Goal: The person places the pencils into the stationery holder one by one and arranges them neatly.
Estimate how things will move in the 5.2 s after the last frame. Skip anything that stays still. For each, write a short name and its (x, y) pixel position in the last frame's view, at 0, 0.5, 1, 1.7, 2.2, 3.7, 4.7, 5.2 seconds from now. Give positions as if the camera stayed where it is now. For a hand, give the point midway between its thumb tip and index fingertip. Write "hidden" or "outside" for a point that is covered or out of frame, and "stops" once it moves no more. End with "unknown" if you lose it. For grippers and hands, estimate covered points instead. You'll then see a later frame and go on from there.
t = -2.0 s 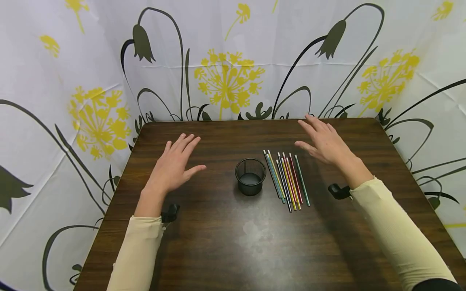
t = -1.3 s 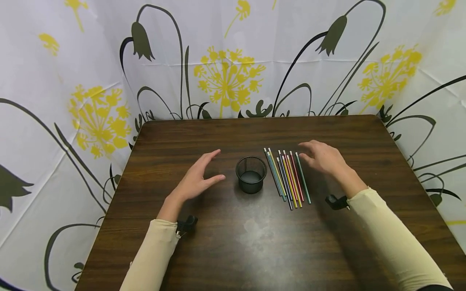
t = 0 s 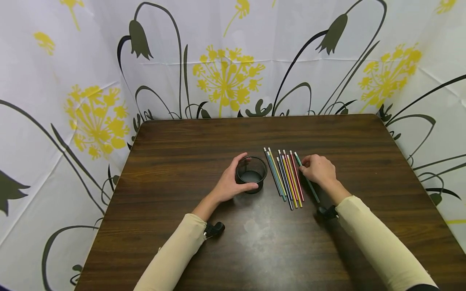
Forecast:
green pencil: (307, 178) (306, 162) (288, 137) (259, 161) (256, 165) (253, 159) stops
right hand: (291, 165) (293, 149) (277, 131) (249, 160) (246, 166) (243, 154) (242, 153) (259, 145)

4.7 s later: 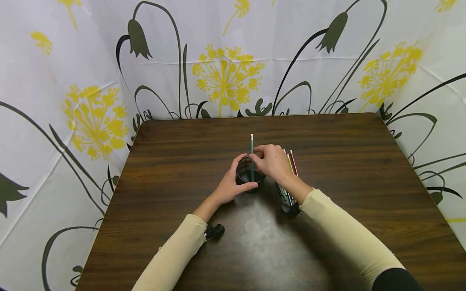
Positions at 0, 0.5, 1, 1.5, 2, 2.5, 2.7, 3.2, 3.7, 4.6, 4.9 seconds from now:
red pencil: (296, 171) (296, 171) (296, 171) (297, 176) (299, 176) (301, 171) (302, 161) (286, 136) (265, 153) (258, 163) (258, 160)
right hand: (242, 153) (259, 144) (284, 160) (286, 165) (287, 164) (289, 160) (291, 149) (278, 129) (257, 149) (248, 161) (248, 159)

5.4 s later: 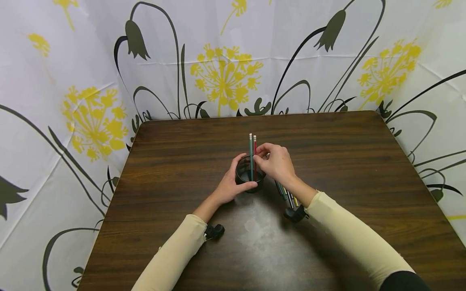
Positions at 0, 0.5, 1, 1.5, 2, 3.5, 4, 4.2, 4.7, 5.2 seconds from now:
yellow pencil: (294, 180) (294, 180) (294, 180) (294, 180) (294, 180) (300, 178) (290, 153) (279, 145) (256, 156) (252, 162)
right hand: (246, 155) (246, 153) (245, 152) (251, 148) (280, 154) (286, 163) (281, 138) (272, 131) (250, 148) (244, 157)

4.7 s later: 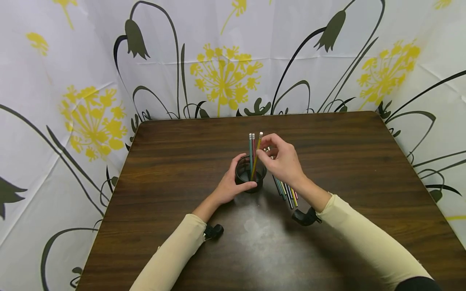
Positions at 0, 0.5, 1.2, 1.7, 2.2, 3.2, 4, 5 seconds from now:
right hand: (250, 148) (243, 157) (241, 156) (239, 153) (240, 151) (252, 145) (278, 164) (285, 155)

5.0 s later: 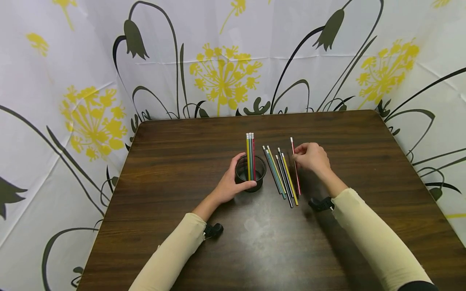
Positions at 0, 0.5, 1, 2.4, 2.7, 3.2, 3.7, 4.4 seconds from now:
red pencil: (296, 166) (285, 141) (264, 151) (257, 158) stops
right hand: (284, 155) (277, 132) (257, 145) (248, 154) (248, 153) (248, 151) (248, 152) (276, 152)

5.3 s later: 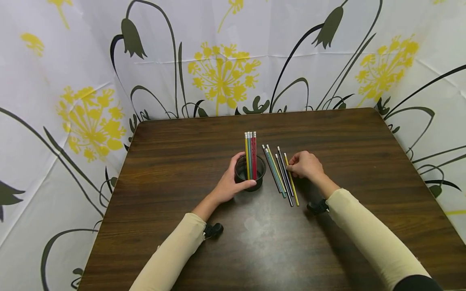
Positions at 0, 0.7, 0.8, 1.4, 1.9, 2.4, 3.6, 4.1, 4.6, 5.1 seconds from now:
yellow pencil: (292, 179) (295, 177) (295, 174) (282, 146) (259, 151) (249, 161) (247, 159) (245, 157) stops
right hand: (279, 167) (282, 164) (282, 160) (275, 132) (252, 142) (239, 157) (237, 154) (235, 151) stops

